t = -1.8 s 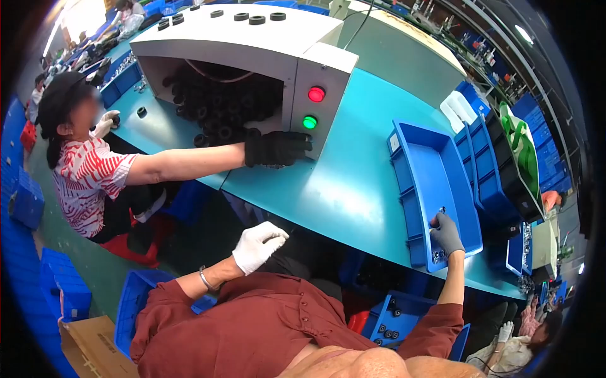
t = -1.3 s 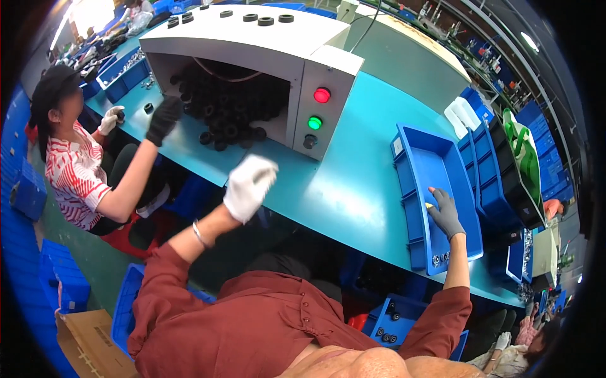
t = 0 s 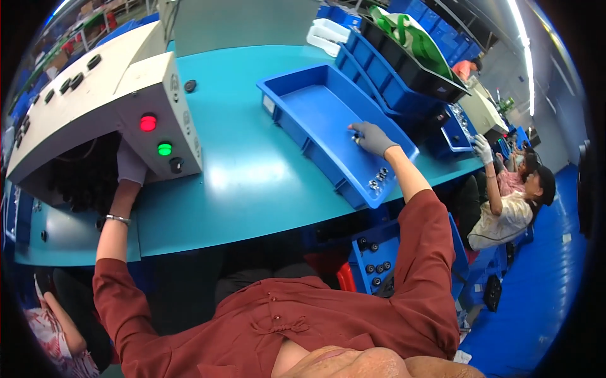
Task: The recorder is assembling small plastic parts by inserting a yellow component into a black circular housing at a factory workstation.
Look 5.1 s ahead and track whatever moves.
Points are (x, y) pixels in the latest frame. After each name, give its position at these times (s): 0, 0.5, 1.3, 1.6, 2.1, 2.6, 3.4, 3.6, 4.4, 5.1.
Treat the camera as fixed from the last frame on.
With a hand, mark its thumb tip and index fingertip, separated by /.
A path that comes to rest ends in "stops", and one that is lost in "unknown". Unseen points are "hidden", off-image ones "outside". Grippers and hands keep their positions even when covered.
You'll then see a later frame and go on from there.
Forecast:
black rubber toy tire: hidden (206, 221) (258, 225) (268, 222) (277, 227) (277, 226) (278, 232) (276, 233) (283, 235) (281, 240)
small chrome wheel hub: (356, 138) (348, 149) (289, 228) (286, 225) (286, 227) hidden hidden hidden (284, 236) (283, 242)
left hand: (146, 143)/(139, 129) (190, 226)/(203, 201) (247, 227)/(257, 211) (248, 219)/(267, 218) (260, 221)/(276, 222) (267, 229)/(274, 227) (281, 238)/(279, 227) (279, 237)/(278, 228) (283, 242)/(280, 228) (285, 247)/(281, 237)
right hand: (358, 137)/(353, 132) (350, 154)/(347, 145) (292, 237)/(288, 221) (287, 233)/(290, 217) (292, 234)/(293, 220) (292, 234)/(282, 220) (288, 241)/(289, 227) (290, 242)/(287, 229) (298, 239)/(291, 226) (297, 245)/(288, 236)

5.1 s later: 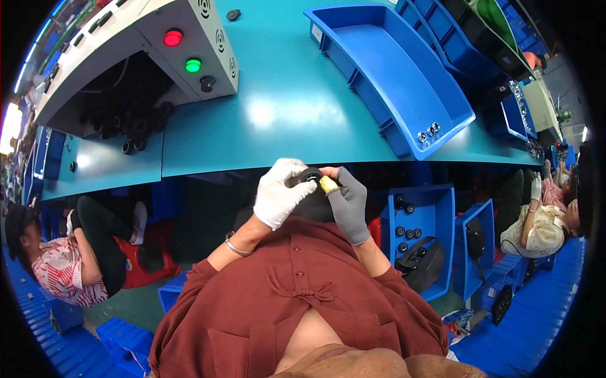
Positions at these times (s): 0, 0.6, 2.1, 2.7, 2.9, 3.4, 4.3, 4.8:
black rubber toy tire: (311, 176) (298, 182) (311, 191) (317, 191) (319, 195) stops
small chrome wheel hub: (312, 179) hidden (311, 191) (317, 194) stops
left hand: (313, 184)/(310, 173) (302, 185)/(299, 182) (306, 192)/(314, 193) (313, 194)/(319, 193) (306, 187)/(323, 192) (300, 187)/(317, 190) (311, 191)/(316, 191) (318, 199)/(318, 197)
right hand: (326, 185)/(319, 173) (318, 195)/(312, 172) (310, 205)/(313, 175) (318, 204)/(314, 181) (320, 205)/(318, 184) (320, 206)/(318, 186) (332, 202)/(324, 182) (332, 201)/(323, 192)

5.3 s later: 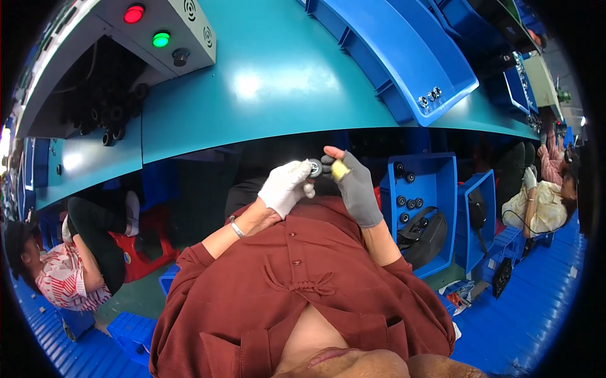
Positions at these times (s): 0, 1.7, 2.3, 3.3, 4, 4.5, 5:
black rubber toy tire: hidden hidden hidden (224, 106) (282, 115) (296, 119) (302, 125)
small chrome wheel hub: (423, 101) hidden hidden (392, 80) (327, 113) (317, 119) (309, 127)
left hand: (306, 162)/(309, 170) (180, 17)/(176, 10) (162, 26)/(158, 11) (216, 120)/(224, 82) (264, 116)/(282, 106) (275, 115)/(292, 117) (290, 124)/(301, 123)
right hand: (335, 163)/(327, 149) (418, 88)/(416, 78) (422, 93)/(423, 93) (397, 88)/(396, 73) (331, 125)/(328, 106) (322, 127)/(320, 111) (315, 133)/(316, 121)

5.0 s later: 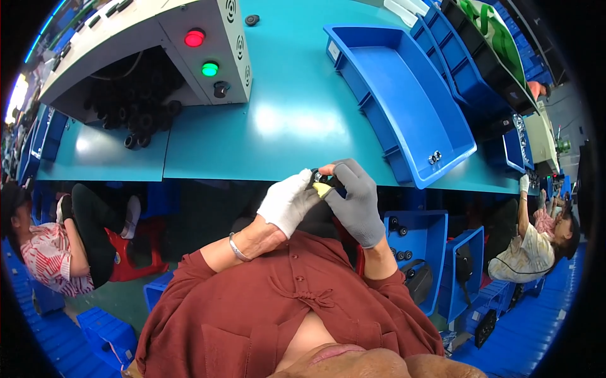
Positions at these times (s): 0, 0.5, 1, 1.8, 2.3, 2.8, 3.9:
black rubber toy tire: (316, 176) (317, 182) (314, 192) (317, 177) (314, 183) (311, 186) (310, 197)
left hand: (306, 173)/(315, 173) (318, 191)/(318, 181) (315, 200)/(316, 183) (317, 186)/(311, 175) (315, 191)/(313, 177) (311, 194)/(312, 169) (308, 210)/(311, 199)
right hand: (326, 185)/(329, 174) (328, 194)/(326, 172) (322, 198)/(325, 184) (336, 192)/(330, 173) (331, 194)/(329, 180) (325, 198)/(322, 177) (324, 198)/(317, 188)

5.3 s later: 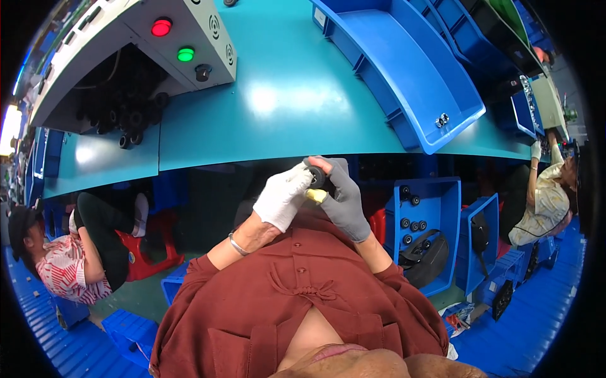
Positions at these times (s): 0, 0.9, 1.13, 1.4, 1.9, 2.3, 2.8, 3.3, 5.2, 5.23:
black rubber toy tire: (315, 177) (315, 180) (315, 178) (319, 180) (319, 182) (319, 182) (318, 184) (320, 183) (309, 192) (308, 191)
left hand: (308, 177)/(317, 162) (315, 191)/(318, 175) (312, 185)/(317, 173) (308, 177)/(319, 176) (306, 173)/(323, 174) (303, 171)/(320, 174) (302, 175)/(320, 173) (307, 175)/(328, 175) (311, 196)/(311, 186) (311, 198)/(312, 187)
right hand: (312, 192)/(313, 155) (326, 179)/(323, 152) (325, 178)/(321, 154) (319, 192)/(319, 159) (324, 191)/(320, 169) (323, 194)/(318, 166) (323, 193)/(317, 162) (320, 195)/(321, 160) (319, 199)/(322, 189) (319, 200)/(322, 190)

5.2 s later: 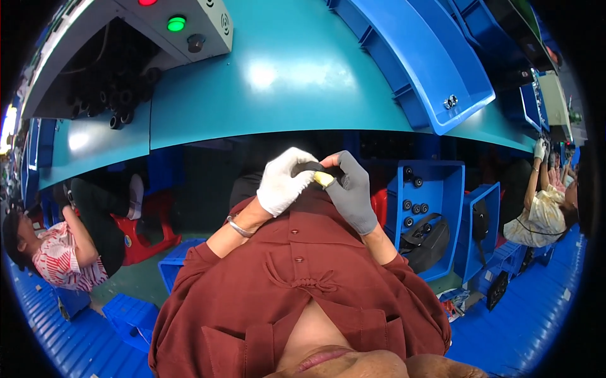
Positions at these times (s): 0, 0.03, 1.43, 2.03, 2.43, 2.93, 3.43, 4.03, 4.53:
black rubber toy tire: (309, 169) (308, 169) (298, 169) (305, 162) (306, 158) (312, 160) (303, 168) (299, 155) (297, 167)
left hand: (310, 174)/(311, 163) (310, 175)/(312, 165) (299, 167)/(302, 158) (302, 166)/(310, 163) (302, 165)/(310, 160) (312, 168)/(313, 157) (311, 173)/(309, 162) (307, 161)/(302, 152) (303, 168)/(298, 166)
right hand: (319, 177)/(323, 167) (319, 178)/(323, 168) (316, 163)/(310, 158) (318, 173)/(313, 162) (321, 173)/(315, 162) (318, 172)/(317, 150) (314, 177)/(315, 160) (314, 163)/(313, 146) (313, 175)/(310, 161)

